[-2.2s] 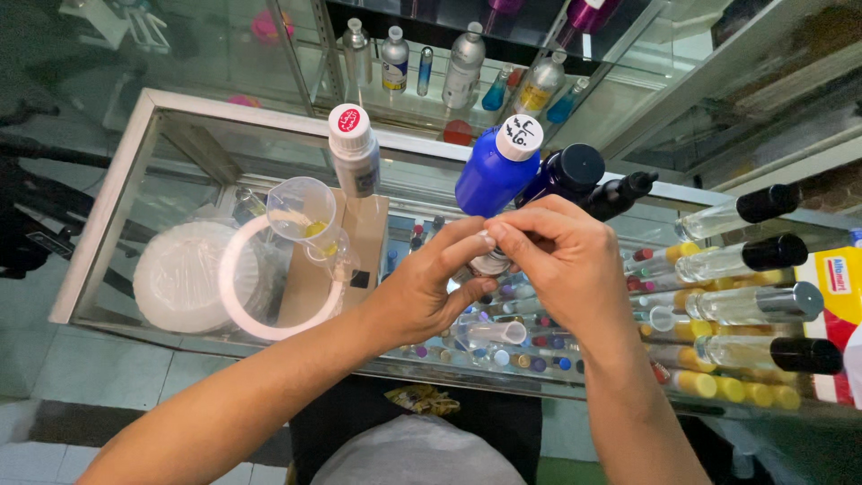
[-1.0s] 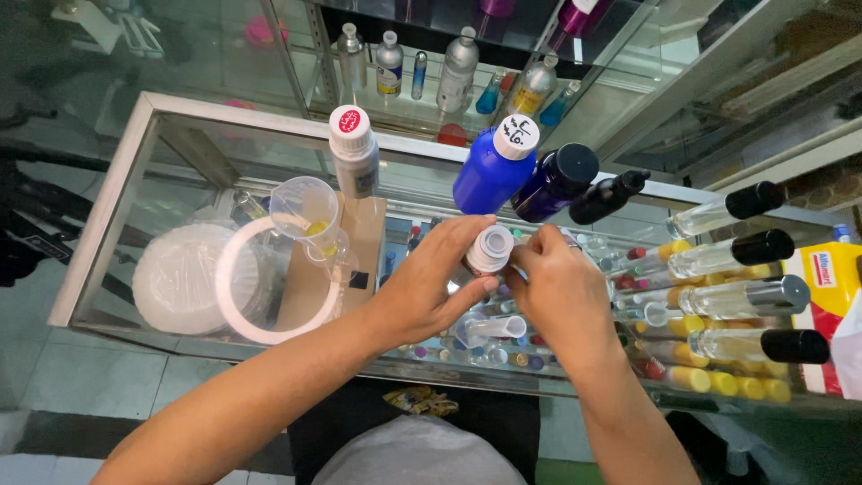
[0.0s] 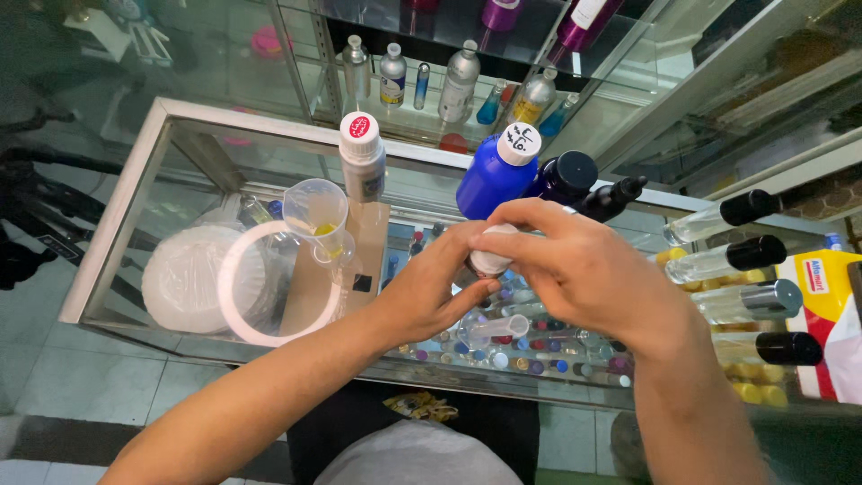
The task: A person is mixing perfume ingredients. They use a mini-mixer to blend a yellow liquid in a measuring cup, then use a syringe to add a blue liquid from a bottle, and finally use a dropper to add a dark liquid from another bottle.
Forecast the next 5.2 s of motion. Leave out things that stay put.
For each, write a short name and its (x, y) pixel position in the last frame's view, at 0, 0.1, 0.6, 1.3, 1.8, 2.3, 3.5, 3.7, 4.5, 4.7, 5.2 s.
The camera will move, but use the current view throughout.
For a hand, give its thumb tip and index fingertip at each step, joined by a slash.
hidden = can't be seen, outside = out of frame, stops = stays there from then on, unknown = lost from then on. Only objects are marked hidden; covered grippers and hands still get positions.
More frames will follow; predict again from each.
small silver aluminium bottle: (485, 263) (485, 263) (483, 262) (480, 262) (479, 259) (473, 258) (464, 251) (463, 250) (418, 191) (418, 188) (426, 178)
plain white screw cap: (496, 247) (496, 246) (498, 243) (495, 248) (496, 240) (489, 242) (477, 236) (476, 235) (424, 163) (422, 159) (431, 145)
left hand: (495, 283)/(501, 233) (496, 283)/(499, 227) (493, 282)/(497, 227) (495, 283)/(495, 226) (491, 280)/(493, 232) (488, 276)/(486, 231) (487, 268)/(472, 218) (486, 266)/(470, 218) (422, 292)/(435, 270) (419, 293)/(437, 271) (426, 331)/(451, 283)
right hand: (514, 259)/(472, 237) (513, 259)/(473, 240) (470, 259)/(503, 229) (494, 258)/(481, 236) (477, 247)/(496, 230) (475, 250)/(491, 233) (475, 256)/(452, 222) (468, 256)/(455, 218) (433, 174)/(432, 149) (432, 167)/(427, 140) (492, 171)/(502, 117)

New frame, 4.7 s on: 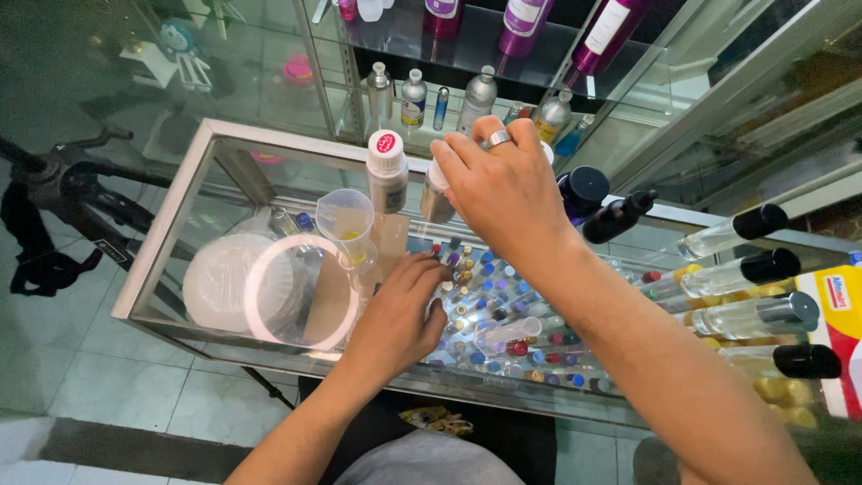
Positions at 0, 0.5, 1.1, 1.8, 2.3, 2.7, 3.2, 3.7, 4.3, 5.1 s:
blue bottle: (507, 193) (507, 197) (511, 241) (509, 253) (506, 248) stops
white cap with black handwriting: (544, 152) (531, 161) (536, 218) (536, 224) (530, 230) (521, 233) (520, 227) (521, 227) (522, 230) (528, 221)
left hand: (437, 298)/(454, 276) (443, 332)/(468, 287) (505, 355)/(503, 330) (496, 294)/(486, 221) (532, 286)/(519, 212) (524, 286)/(514, 214) stops
right hand: (451, 180)/(447, 155) (506, 183)/(516, 134) (517, 239)/(525, 196) (495, 235)/(533, 203) (486, 230)/(527, 221) (494, 238)/(505, 216) (520, 250)/(496, 203) (508, 251)/(509, 186) (519, 257)/(492, 196) (533, 249)/(504, 243)

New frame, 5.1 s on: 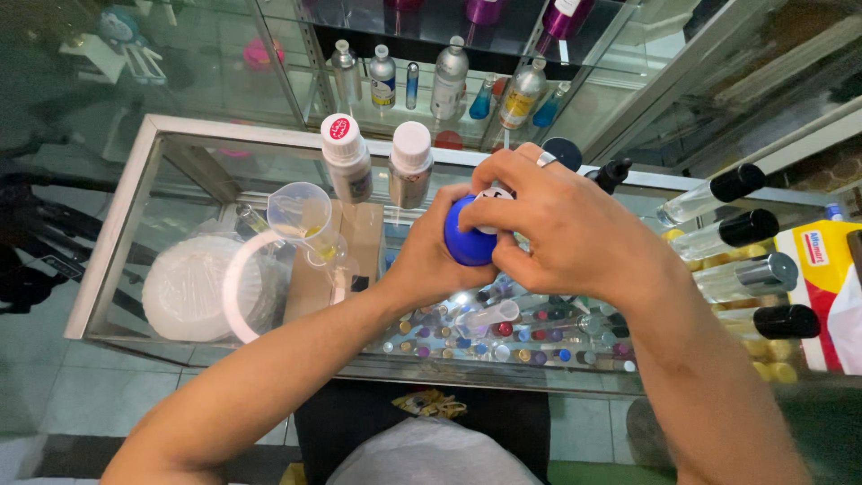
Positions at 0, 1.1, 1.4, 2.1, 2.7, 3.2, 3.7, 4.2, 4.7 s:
white cap with black handwriting: (493, 205) (528, 214) hidden hidden hidden hidden hidden hidden hidden
clear syringe with long needle: hidden hidden hidden hidden (569, 256) (726, 222) (630, 168) (611, 163) (607, 163)
right hand: (503, 233)/(472, 229) (528, 230)/(527, 209) (499, 245)/(508, 230) (530, 277)/(523, 240) (584, 223)/(580, 193) (776, 236)/(836, 217) (673, 158)/(665, 123) (670, 140)/(621, 158) (655, 141)/(604, 162)

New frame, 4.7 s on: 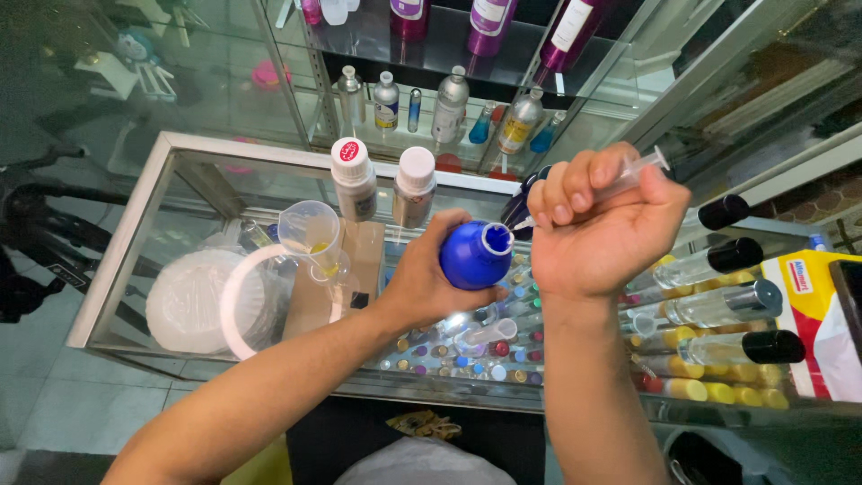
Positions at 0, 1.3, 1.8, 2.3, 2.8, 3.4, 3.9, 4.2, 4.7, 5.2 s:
right hand: (644, 172)/(598, 189) (657, 172)/(599, 199) (666, 175)/(609, 204) (671, 174)/(606, 205) (677, 176)/(605, 207) (685, 176)/(605, 207) (690, 176)/(604, 207) (695, 176)/(604, 213) (699, 178)/(605, 212) (625, 184)/(601, 173)

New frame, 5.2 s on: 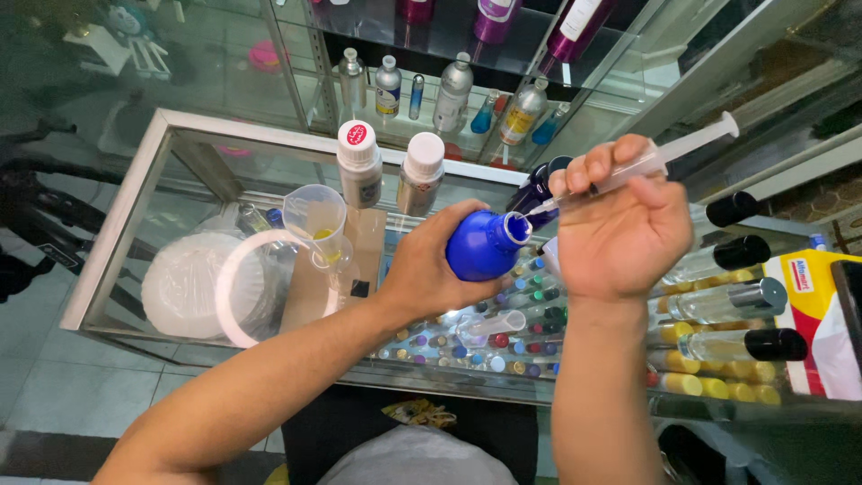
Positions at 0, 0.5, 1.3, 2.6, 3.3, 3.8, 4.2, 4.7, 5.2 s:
clear syringe with long needle: (626, 171) (655, 169) (697, 177) (676, 202) (686, 213) (694, 221) (697, 223) (705, 226) (707, 227)
small clear graduated cylinder: (493, 325) (493, 325) (493, 325) (473, 310) (472, 307) (471, 310) (475, 308) stops
left hand: (509, 284)/(486, 209) (508, 283)/(484, 208) (499, 296)/(476, 204) (482, 325)/(475, 304) stops
right hand: (645, 175)/(620, 163) (641, 181)/(650, 150) (696, 179)/(837, 156) (693, 197)/(767, 156) (692, 213)/(795, 171) (700, 222)/(809, 185) (705, 223)/(818, 188) (710, 225)/(826, 192) (715, 225)/(831, 193)

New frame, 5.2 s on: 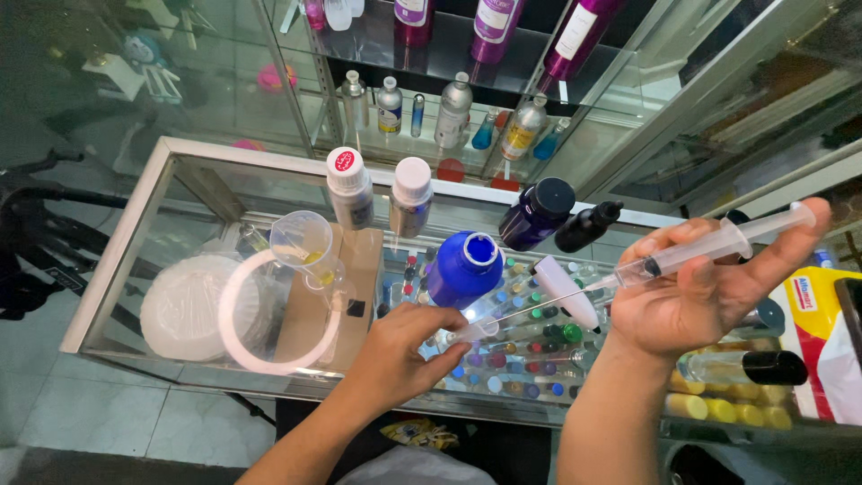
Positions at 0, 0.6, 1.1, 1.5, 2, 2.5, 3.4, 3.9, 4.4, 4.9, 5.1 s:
right hand: (700, 250)/(818, 217) (701, 251)/(822, 221) (703, 251)/(819, 222) (702, 254)/(821, 225) (703, 255)/(818, 225) (704, 257)/(810, 225) (702, 255)/(797, 225) (702, 255)/(796, 226) (700, 257)/(788, 226) stops

